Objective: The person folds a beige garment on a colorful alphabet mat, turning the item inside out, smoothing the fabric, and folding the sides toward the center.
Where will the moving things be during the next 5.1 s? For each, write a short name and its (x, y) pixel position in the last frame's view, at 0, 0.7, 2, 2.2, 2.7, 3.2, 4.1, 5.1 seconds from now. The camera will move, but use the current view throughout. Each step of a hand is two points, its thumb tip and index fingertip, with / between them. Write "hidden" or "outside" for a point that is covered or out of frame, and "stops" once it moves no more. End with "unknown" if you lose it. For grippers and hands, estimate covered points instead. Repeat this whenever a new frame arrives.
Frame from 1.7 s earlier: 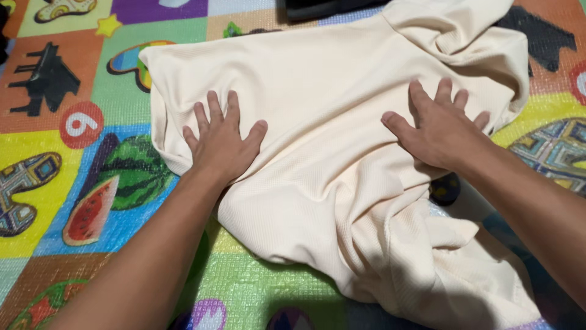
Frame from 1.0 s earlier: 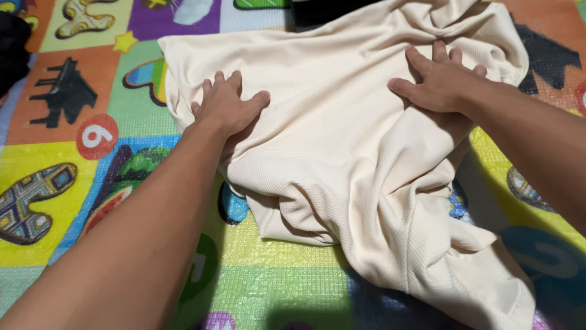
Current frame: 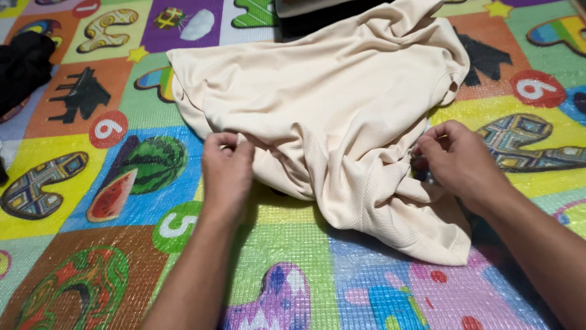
beige ribbed shirt: (330, 124) (331, 130) (334, 130) (336, 130) (331, 134) (327, 130) (311, 149) (321, 150)
left hand: (253, 140)/(243, 138) (282, 188)/(267, 186) (276, 175)/(271, 179) (225, 180)/(206, 182) (196, 176)/(184, 181) (154, 188)/(143, 202) (177, 176)/(159, 171) (206, 146)/(201, 141)
right hand: (417, 136)/(419, 142) (430, 150)/(431, 152) (377, 197)/(382, 191) (377, 197)/(383, 194) (388, 205)/(391, 197) (416, 174)/(406, 178) (342, 148)/(356, 143) (341, 173)/(345, 150)

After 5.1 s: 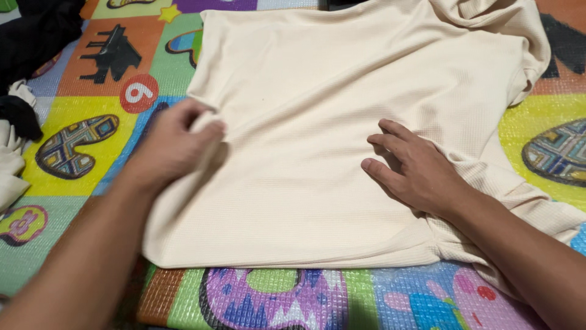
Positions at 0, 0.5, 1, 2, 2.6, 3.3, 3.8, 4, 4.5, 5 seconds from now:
beige ribbed shirt: (348, 138) (345, 138) (350, 135) (346, 134) (348, 138) (337, 129) (336, 123) (332, 121) (333, 134) (332, 131)
left hand: (223, 124)/(218, 118) (178, 152)/(154, 138) (185, 132)/(165, 126) (186, 85)/(175, 75) (185, 115)/(164, 110) (180, 100)/(165, 104) (175, 137)/(154, 140) (184, 165)/(152, 167) (162, 176)/(138, 155) (432, 219)/(413, 185)
right hand: (368, 165)/(373, 140) (369, 165)/(374, 141) (370, 166)/(374, 141) (368, 162)/(374, 137) (368, 161)/(373, 139) (372, 124)/(389, 80) (406, 145)/(412, 128) (426, 204)/(403, 173) (415, 215)/(427, 224) (425, 176)/(436, 178)

